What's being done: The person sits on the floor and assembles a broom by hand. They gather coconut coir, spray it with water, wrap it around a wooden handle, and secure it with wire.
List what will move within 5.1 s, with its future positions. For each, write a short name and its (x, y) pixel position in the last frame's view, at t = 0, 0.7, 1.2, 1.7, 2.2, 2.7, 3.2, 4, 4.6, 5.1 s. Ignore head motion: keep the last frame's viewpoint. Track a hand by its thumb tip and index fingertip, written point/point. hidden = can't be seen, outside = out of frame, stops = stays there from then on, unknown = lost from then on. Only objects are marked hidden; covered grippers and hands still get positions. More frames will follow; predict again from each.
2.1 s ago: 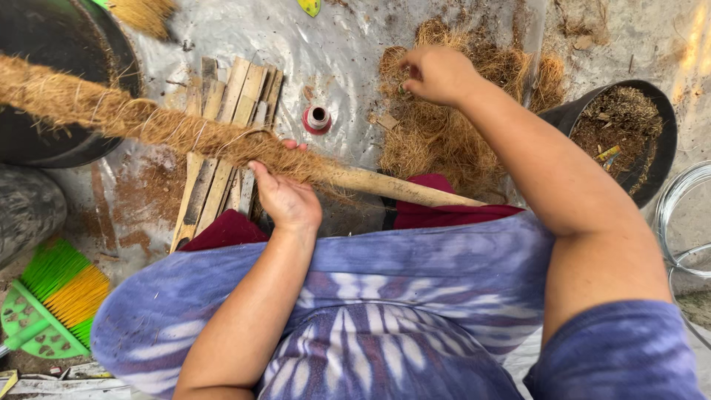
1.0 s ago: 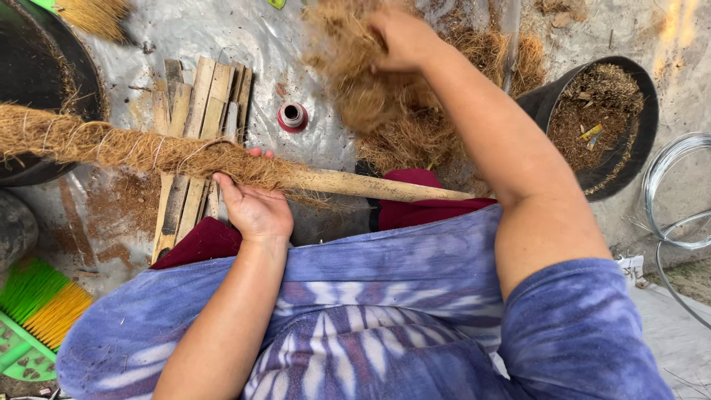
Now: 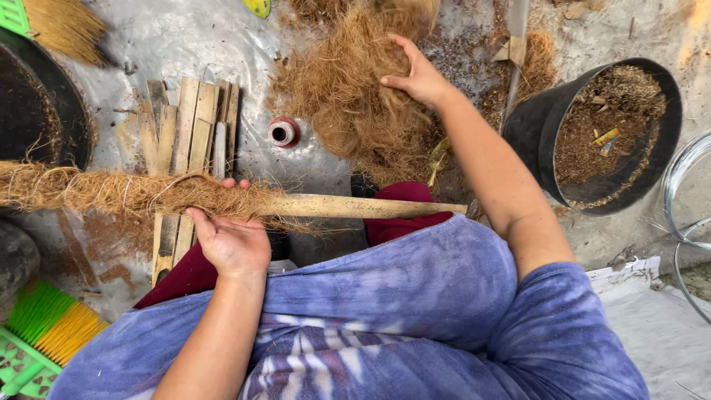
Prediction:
wooden pole wrapped in coir: (200, 194) (179, 206) (179, 196) (175, 200) (177, 198) (172, 202) (192, 185) (197, 181) (148, 188) (137, 199)
clear spray bottle with white trigger head: hidden hidden hidden hidden hidden hidden hidden hidden (511, 254) (507, 238)
pile of loose coconut coir: (361, 89) (366, 80) (344, 50) (360, 64) (352, 63) (356, 63) (359, 41) (354, 40) (353, 51) (353, 51)
left hand: (186, 209)/(210, 182) (164, 220)/(186, 189) (175, 212)/(195, 184) (178, 213)/(200, 186) (178, 214)/(202, 187) (183, 215)/(212, 184) (212, 197)/(236, 170) (211, 194)/(233, 168) (99, 209)/(126, 169) (93, 221)/(122, 184)
right hand: (382, 80)/(392, 35) (409, 160)/(387, 148) (384, 9)/outside (386, 174)/(390, 142) (424, 73)/(417, 59) (444, 1)/outside (373, 138)/(341, 130) (400, 21)/outside (446, 250)/(451, 246) (513, 200)/(564, 199)

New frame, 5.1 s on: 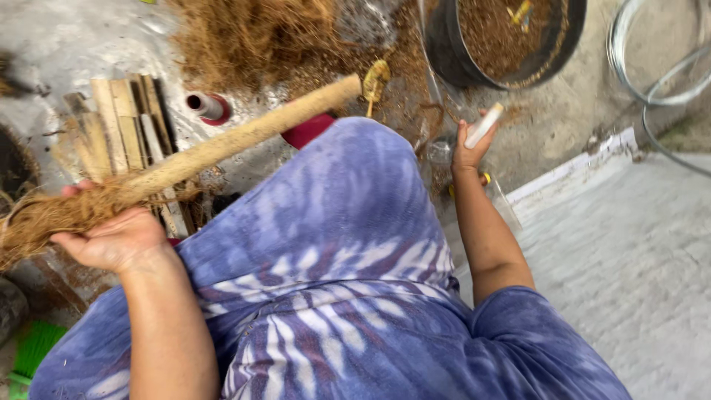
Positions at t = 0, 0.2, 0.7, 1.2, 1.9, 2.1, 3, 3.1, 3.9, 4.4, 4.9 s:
wooden pole wrapped in coir: (83, 207) (106, 202) (123, 193) (119, 194) (123, 196) (124, 194) (130, 189) (128, 188) (137, 191) (139, 190) (145, 189)
clear spray bottle with white trigger head: (458, 144) (423, 68) (323, 35) (317, 53) (325, 56) (324, 46) (351, 52) (348, 52) (318, 86) (338, 64) (335, 22)
left hand: (46, 236)/(61, 194) (74, 230)/(86, 188) (113, 211)/(124, 175) (121, 206)/(133, 175) (128, 208)/(136, 176) stops
right hand: (456, 109)/(503, 90) (413, 52)/(425, 7) (298, 8)/outside (289, 33)/(284, 20) (304, 29)/(308, 2) (308, 14)/outside (333, 31)/(342, 2) (322, 26)/(333, 3) (287, 82)/(285, 61) (319, 37)/(327, 20) outside

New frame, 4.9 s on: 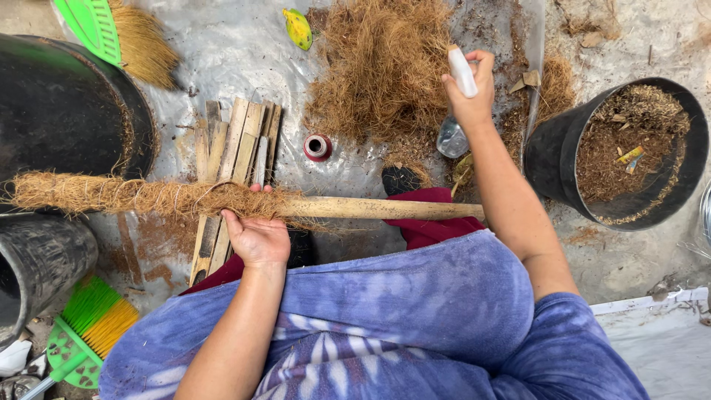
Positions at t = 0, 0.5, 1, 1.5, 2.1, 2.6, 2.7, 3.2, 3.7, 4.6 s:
clear spray bottle with white trigger head: (457, 113) (451, 137) (432, 149) (437, 143) (456, 134) (469, 141) (459, 131) (465, 129) (507, 108) (509, 108)
right hand: (443, 75)/(464, 62) (429, 108)/(442, 93) (404, 124)/(414, 107) (411, 117)/(425, 109) (446, 104)/(463, 92) (451, 113)/(466, 102) (440, 102)/(457, 92) (448, 96)/(465, 80) (504, 93)/(565, 67) (406, 61)/(404, 53)

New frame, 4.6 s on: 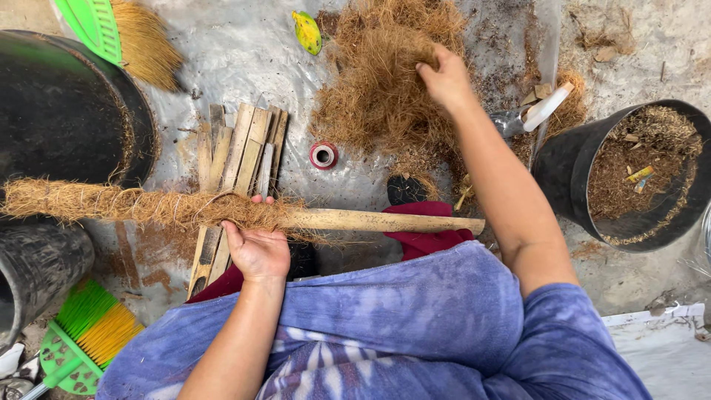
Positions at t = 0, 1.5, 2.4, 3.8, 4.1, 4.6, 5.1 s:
wooden pole wrapped in coir: (239, 211) (280, 177) (274, 166) (262, 151) (260, 154) (270, 165) (271, 166)
pile of loose coconut coir: (387, 80) (379, 105) stops
handful of coconut coir: hidden (371, 149) (504, 7) (364, 149) (351, 156) (352, 191) (361, 185)
left hand: (221, 221)/(242, 198) (322, 189)/(336, 174) (310, 170)/(311, 188) (305, 163)/(308, 171) (303, 155)/(304, 171) (298, 166)/(309, 168) (297, 170)/(306, 165)
right hand: (418, 70)/(415, 61) (356, 142)/(348, 136) outside (391, 143)/(371, 125) (382, 150)/(372, 142) (357, 182)/(348, 171) (374, 177)/(358, 161)

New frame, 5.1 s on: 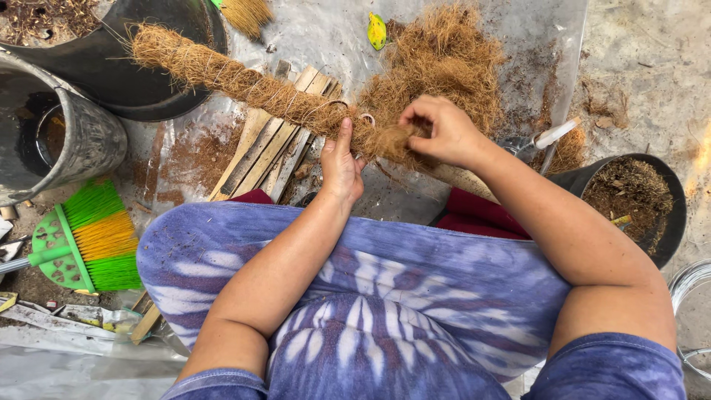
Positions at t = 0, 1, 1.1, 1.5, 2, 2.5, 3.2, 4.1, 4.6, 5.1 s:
handful of coconut coir: (398, 144) (397, 149) (397, 149) (401, 148) (406, 154) (394, 141) (389, 127) (387, 134) stops
left hand: (346, 121)/(348, 128) (355, 125)/(361, 122) (378, 138)/(371, 126) (369, 132)/(355, 132) (351, 123)/(339, 119) (377, 138)/(340, 125) (369, 135)/(331, 126) (359, 130)/(330, 121) (360, 130)/(337, 124) (365, 130)/(345, 126)
right hand: (410, 142)/(403, 121) (375, 156)/(393, 133) (375, 153)/(397, 131) (398, 130)/(398, 121) (402, 150)/(400, 139) (388, 136)/(395, 125) (409, 115)/(414, 79) (411, 170)/(401, 145) (398, 164)/(394, 126) (402, 165)/(400, 125)

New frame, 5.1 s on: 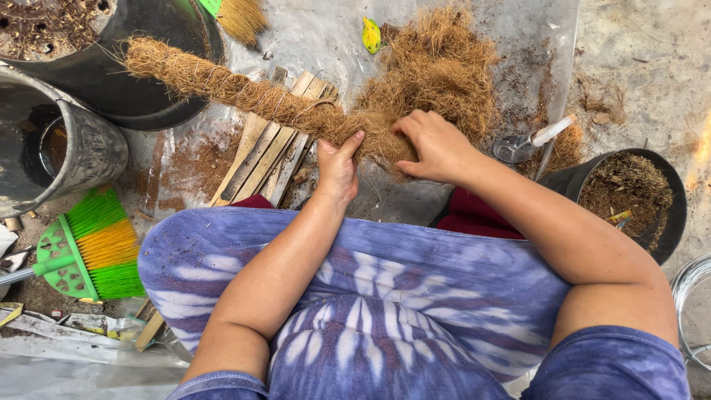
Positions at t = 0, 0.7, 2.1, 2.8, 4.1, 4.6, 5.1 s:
wooden pole wrapped in coir: (322, 121) (326, 117) (324, 102) (305, 110) (307, 109) (303, 111) (304, 116)
left hand: (361, 133)/(342, 129) (364, 135)/(348, 121) (348, 115)/(359, 94) (324, 115)/(342, 111) (331, 119)/(342, 107) (327, 120)/(338, 108) (320, 119)/(334, 108)
right hand: (399, 166)/(396, 127) (375, 159)/(370, 112) (385, 135)/(364, 110) (398, 147)/(405, 138) (411, 145)/(409, 132) (398, 158)/(382, 138) (388, 162)/(386, 135)

